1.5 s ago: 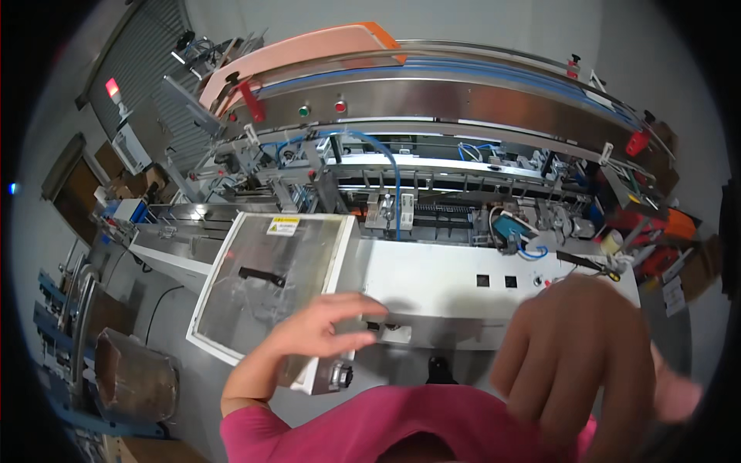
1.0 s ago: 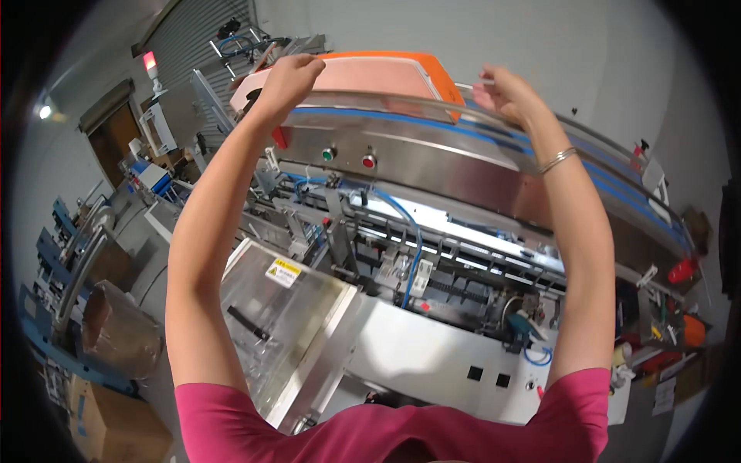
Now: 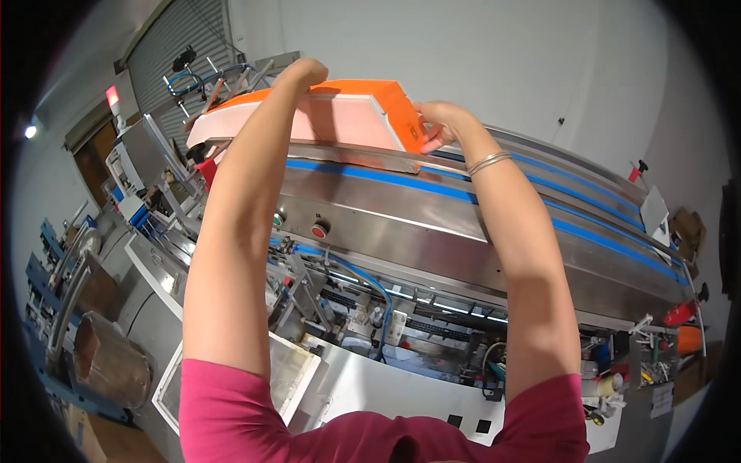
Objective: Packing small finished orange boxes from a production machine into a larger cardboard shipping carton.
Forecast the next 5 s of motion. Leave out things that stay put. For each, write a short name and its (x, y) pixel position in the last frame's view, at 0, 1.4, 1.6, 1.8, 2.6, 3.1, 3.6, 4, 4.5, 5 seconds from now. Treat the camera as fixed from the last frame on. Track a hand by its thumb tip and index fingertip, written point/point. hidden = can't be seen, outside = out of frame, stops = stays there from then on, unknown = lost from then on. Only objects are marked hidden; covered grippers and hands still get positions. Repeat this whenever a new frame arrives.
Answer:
stack of flat orange boxes: (373, 115) (383, 118) (390, 114) (397, 114) (413, 71) (215, 229) hidden hidden hidden hidden
left hand: (312, 72)/(310, 83) (351, 67)/(359, 79) (358, 83)/(366, 93) (381, 95)/(383, 107) (285, 78)/(308, 51) (110, 408)/(56, 346) unknown
right hand: (413, 106)/(414, 121) (391, 58)/(408, 74) (442, 87)/(444, 103) (429, 104)/(429, 131) (470, 96)/(454, 90) (411, 215)/(390, 225) outside unknown

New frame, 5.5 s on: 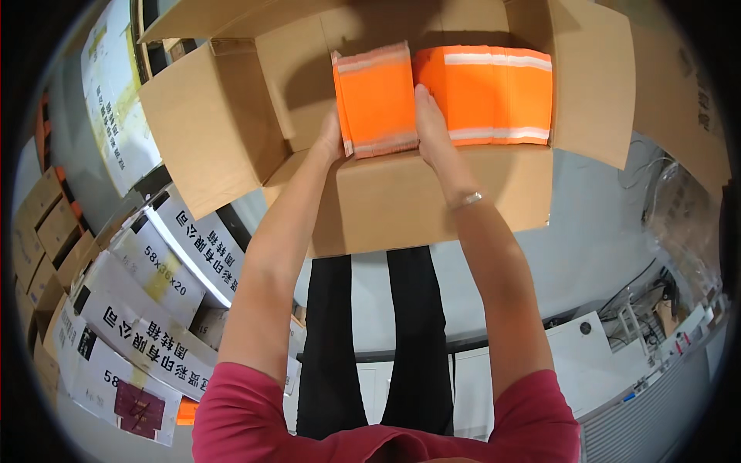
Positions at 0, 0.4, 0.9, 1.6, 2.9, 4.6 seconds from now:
stack of flat orange boxes: (376, 102) (405, 96) (400, 93) (410, 92) (434, 188) hidden
left hand: (342, 95)/(361, 102) (353, 89)/(358, 88) (388, 117)/(345, 79) (390, 116)/(385, 115) (405, 271)/(393, 269) outside
right hand: (423, 87)/(416, 90) (431, 128)/(446, 123) (462, 96)/(443, 45) (441, 137)/(452, 129) (380, 387)/(378, 380) outside

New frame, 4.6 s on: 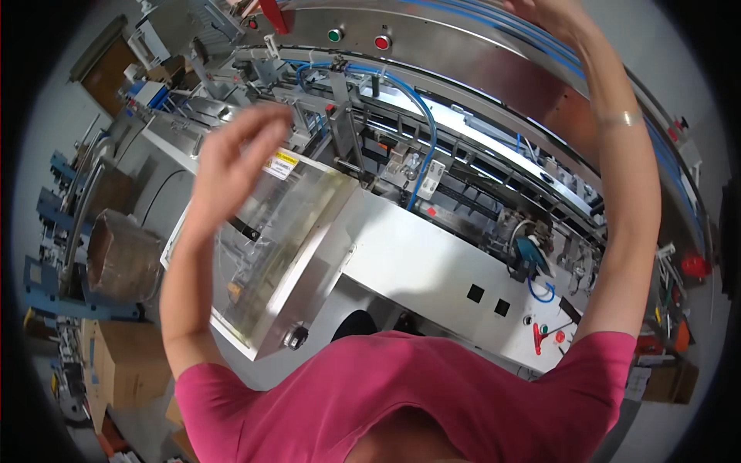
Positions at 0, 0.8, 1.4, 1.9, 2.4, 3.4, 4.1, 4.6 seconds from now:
left hand: (286, 126)/(291, 113) outside outside outside outside outside outside outside

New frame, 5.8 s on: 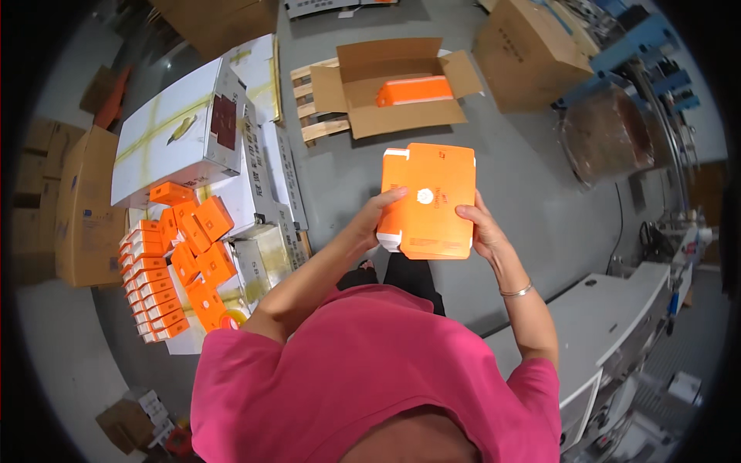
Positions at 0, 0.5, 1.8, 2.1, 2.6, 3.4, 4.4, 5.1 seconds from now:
stack of flat orange boxes: (427, 200) (401, 88) (379, 100) (380, 99) (381, 99) (383, 92) hidden hidden
left hand: (406, 189)/(419, 190) (376, 101)/(367, 101) (371, 107)/(361, 110) (374, 108)/(362, 109) (384, 113)/(369, 115) (385, 128)/(378, 117) (554, 335)/(552, 335) outside
right hand: (461, 207)/(465, 181) (409, 89)/(417, 74) (390, 110)/(391, 103) (393, 113)/(394, 109) (393, 116)/(404, 117) (442, 175)/(445, 177) (420, 318)/(411, 310) (478, 455)/(476, 450)

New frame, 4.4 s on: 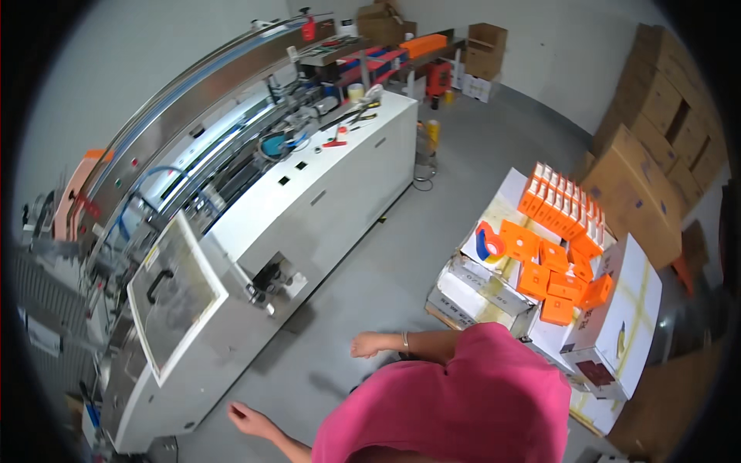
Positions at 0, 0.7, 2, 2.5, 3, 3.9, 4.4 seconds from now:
stack of flat orange boxes: (86, 171) (86, 171) (87, 174) (88, 178) (88, 174) (101, 150) (105, 149)
left hand: (233, 405)/(232, 403) (140, 270)/(138, 270) (55, 178)/(55, 185) (67, 184)/(62, 191) (66, 175)/(66, 181) (84, 153)/(90, 158) (95, 151)/(103, 155)
right hand: (354, 354)/(366, 356) (225, 257)/(230, 260) (103, 148)/(105, 149) (98, 160)/(100, 165) (93, 151)/(98, 160) (91, 138)/(98, 140) (102, 133)/(102, 139)

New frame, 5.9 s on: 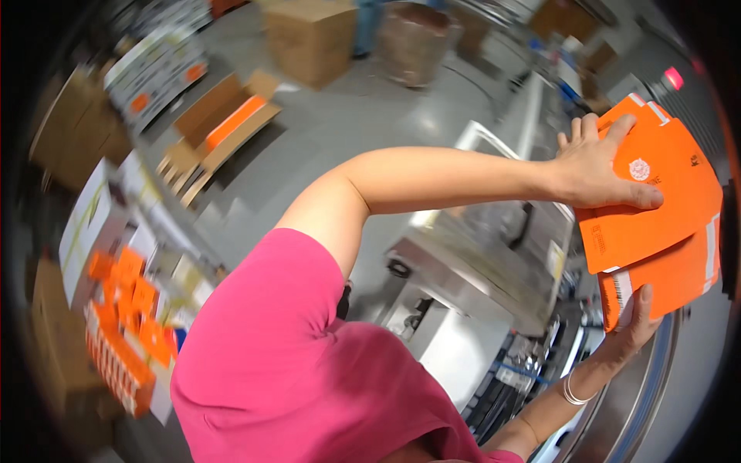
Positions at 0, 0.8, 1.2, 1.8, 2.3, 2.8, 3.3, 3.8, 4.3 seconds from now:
stack of flat orange boxes: (651, 214) (218, 90) (215, 103) (206, 142) (211, 153) (208, 158) (210, 162) (205, 158) (206, 155)
left hand: (650, 215)/(613, 117) (215, 107)/(205, 122) (205, 118)/(204, 130) (196, 148)/(194, 158) (204, 161)/(204, 165) (204, 165)/(204, 170) (206, 152)/(205, 158) (215, 160)/(205, 158) (203, 158)/(196, 156)
right hand: (648, 287)/(664, 262) (234, 88)/(236, 86) (219, 99)/(219, 98) (209, 137)/(209, 138) (211, 151)/(213, 150) (216, 156)/(222, 155) (221, 163)/(226, 161) (219, 152)/(224, 151) (203, 152)/(207, 155)

